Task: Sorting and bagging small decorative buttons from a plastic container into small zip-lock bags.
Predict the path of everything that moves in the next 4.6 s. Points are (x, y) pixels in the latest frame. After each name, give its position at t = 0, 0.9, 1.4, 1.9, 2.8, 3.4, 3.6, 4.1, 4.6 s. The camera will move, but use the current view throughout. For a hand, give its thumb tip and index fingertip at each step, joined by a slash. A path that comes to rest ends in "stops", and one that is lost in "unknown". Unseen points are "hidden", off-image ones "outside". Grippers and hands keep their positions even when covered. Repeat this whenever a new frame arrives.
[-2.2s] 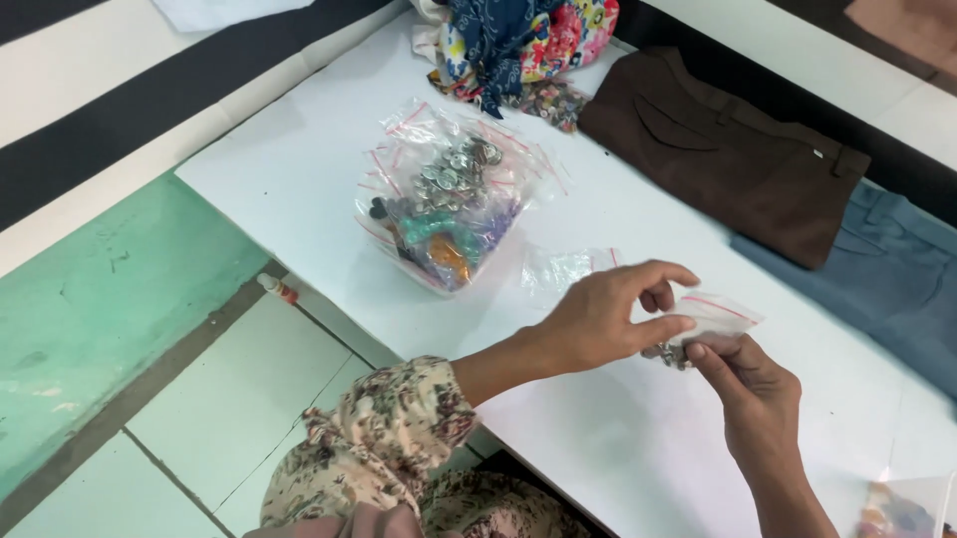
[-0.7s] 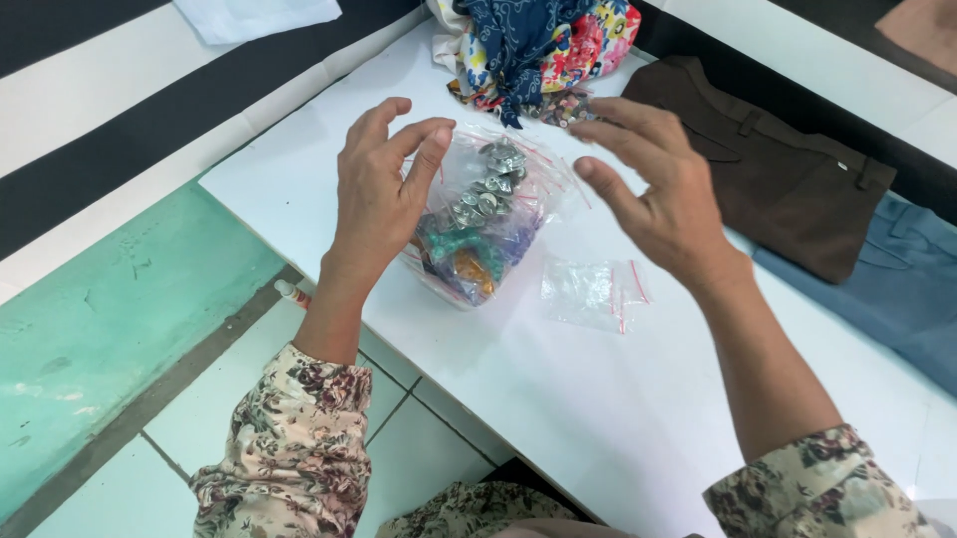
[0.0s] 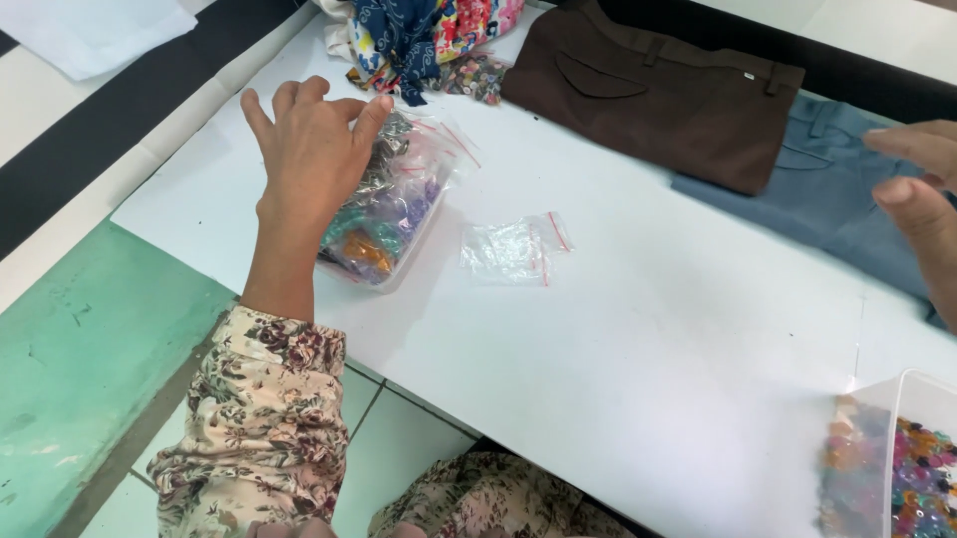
left hand: (381, 98)/(365, 117) (932, 496)/(945, 490) (862, 489)/(887, 460) (886, 457)/(910, 482) (872, 449)/(893, 480) (883, 450)/(914, 478) (907, 441)/(917, 460) (877, 423)/(906, 446) (884, 423)/(908, 442)
right hand: (871, 181)/(870, 139) outside outside/(933, 506) outside outside outside outside outside outside/(947, 505)

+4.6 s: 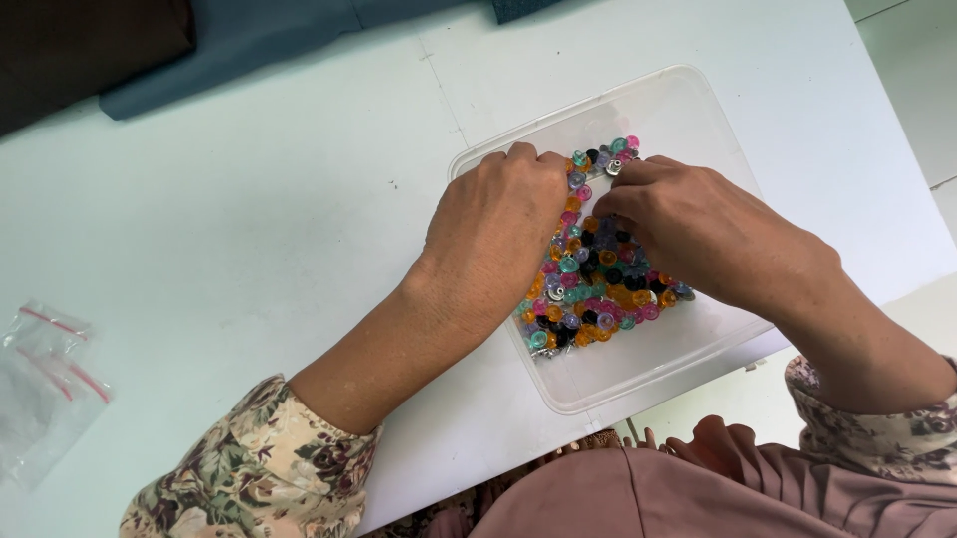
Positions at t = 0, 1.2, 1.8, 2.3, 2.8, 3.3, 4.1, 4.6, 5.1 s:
metal button: hidden (592, 179) (573, 184) (321, 256) (287, 279) (281, 270) stops
metal button: (613, 167) (613, 167) (583, 170) (552, 174) (297, 279) (299, 275) stops
left hand: (509, 199)/(536, 200) (595, 196)/(565, 187) (570, 203)/(541, 205) (322, 266)/(307, 276) (278, 286)/(270, 284) (241, 298)/(238, 279) (562, 249)/(551, 256) (586, 224)/(587, 210) (610, 221)/(604, 182)
right hand: (647, 217)/(605, 223) (614, 159)/(607, 155) (646, 171)/(644, 184) (562, 189)/(563, 186) (301, 290)/(281, 277) (293, 277)/(272, 256) (640, 236)/(612, 231) (658, 254)/(641, 240) (611, 192)/(605, 180)

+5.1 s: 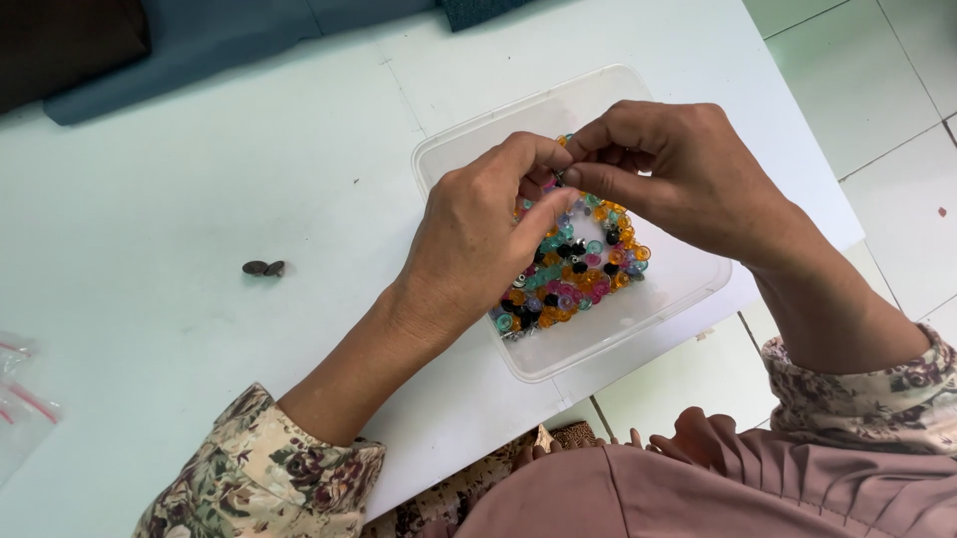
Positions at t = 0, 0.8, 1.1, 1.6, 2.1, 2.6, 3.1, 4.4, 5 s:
metal button: (562, 178) (552, 179) (548, 182) (541, 188) (543, 189) (258, 283) (263, 306) (267, 294) (267, 294)
metal button: hidden hidden hidden hidden hidden (459, 230) (294, 303) (300, 308) (300, 308)
left hand: (574, 199)/(566, 163) (542, 185)/(567, 158) (545, 193)/(565, 170) (549, 199)/(547, 193) (547, 200)/(548, 194) (270, 297)/(266, 289) (265, 318)/(263, 303) (505, 277)/(525, 306) (517, 264)/(537, 282)
right hand: (573, 173)/(566, 164) (627, 182)/(630, 207) (627, 180)/(631, 215) (584, 185)/(585, 176) (625, 176)/(627, 204) (461, 237)/(455, 216) (292, 302)/(292, 290) (572, 248)/(576, 254) (598, 226)/(602, 244)

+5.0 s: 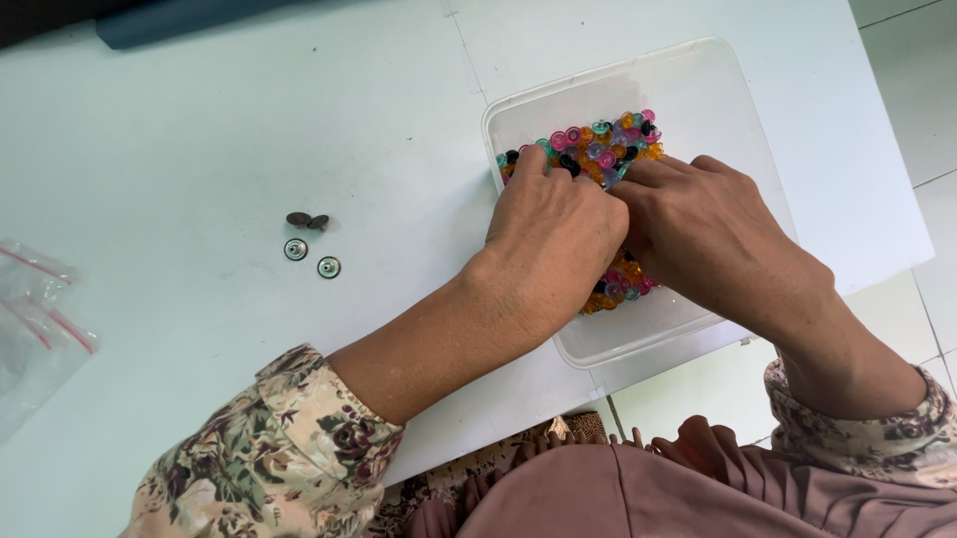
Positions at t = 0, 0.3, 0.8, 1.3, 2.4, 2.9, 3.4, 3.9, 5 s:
left hand: (558, 247)/(579, 267) (565, 212)/(548, 215) (334, 283)/(322, 295) (311, 289)/(307, 288) (525, 238)/(555, 249) (532, 233)/(561, 257) (554, 230)/(578, 233) (583, 193)/(586, 174) (572, 185)/(588, 155)
right hand: (649, 216)/(652, 235) (633, 196)/(621, 194) (373, 287)/(380, 282) (349, 286)/(360, 285) (658, 239)/(613, 242) (698, 234)/(656, 239) (664, 297)/(572, 304) (715, 304)/(639, 281) (702, 231)/(722, 239)

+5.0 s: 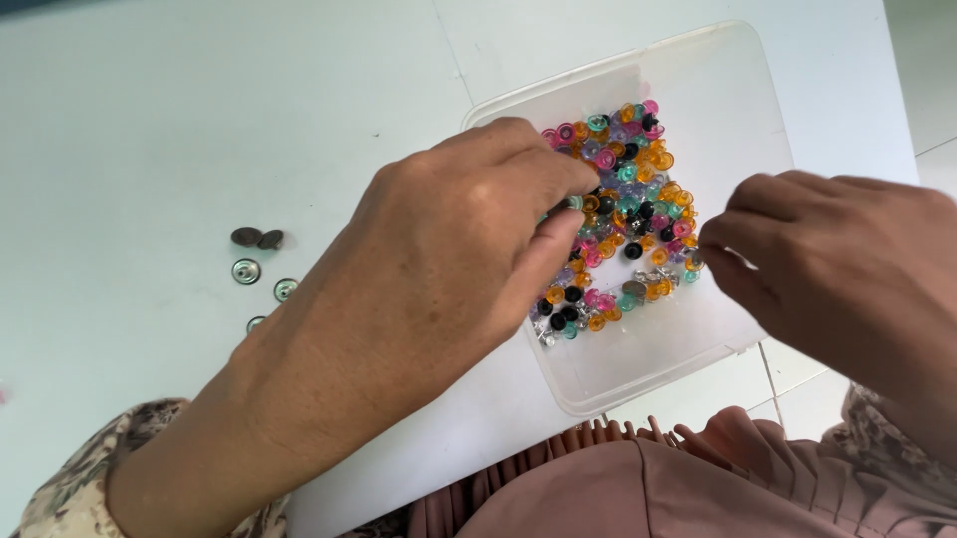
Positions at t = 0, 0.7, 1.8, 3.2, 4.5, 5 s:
metal button: (573, 203) (265, 324) (275, 308) stops
metal button: hidden (294, 373) (301, 337) stops
metal button: hidden hidden hidden (579, 181) (582, 205) (407, 310)
metal button: hidden hidden hidden hidden (691, 241) (665, 258)
left hand: (564, 225)/(583, 189) (258, 351)/(265, 320) (559, 265)/(577, 282) (568, 177)/(557, 168) (563, 208)/(556, 207) (393, 316)/(379, 316)
right hand: (702, 250)/(723, 258) (305, 372)/(301, 362) (658, 240)/(642, 226) (644, 208)/(627, 204) (713, 252)/(697, 241) (685, 259)/(680, 249)

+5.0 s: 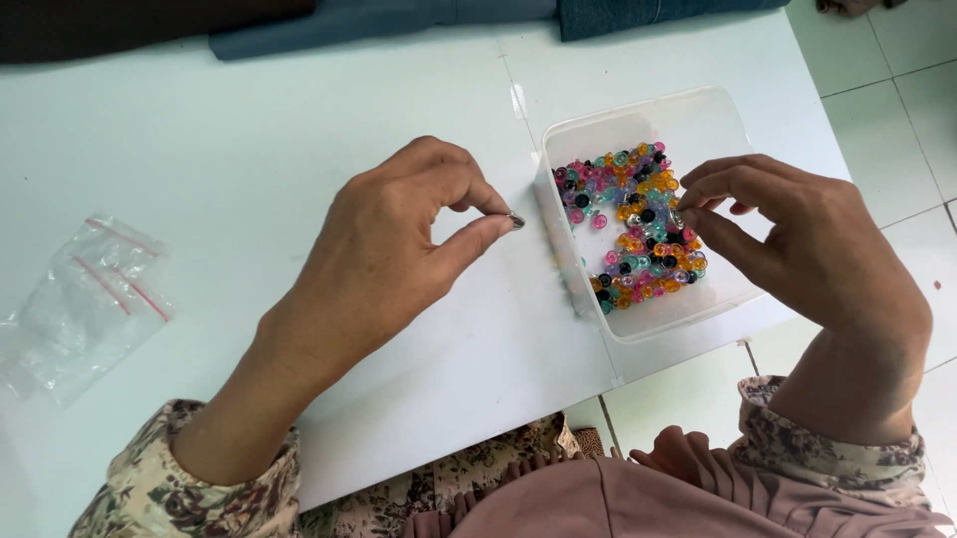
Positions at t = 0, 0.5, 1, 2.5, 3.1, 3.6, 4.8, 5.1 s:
metal button: (516, 221) (605, 234) (601, 236) (594, 246) (592, 257) (434, 327) hidden hidden
metal button: (676, 218) (623, 271) (623, 271) (615, 278) (698, 247) hidden hidden hidden
left hand: (505, 226)/(498, 224) (600, 232)/(585, 237) (598, 232)/(582, 236) (592, 241)/(577, 248) (581, 256)/(575, 251) (423, 332)/(420, 337) (32, 328)/(21, 314) (104, 326)/(60, 297)
right hand: (690, 223)/(686, 218) (648, 215)/(635, 216) (650, 235)/(635, 238) (626, 279)/(611, 275) (705, 257)/(698, 247) (488, 359)/(467, 357) (250, 311)/(223, 297) (190, 262)/(132, 248)

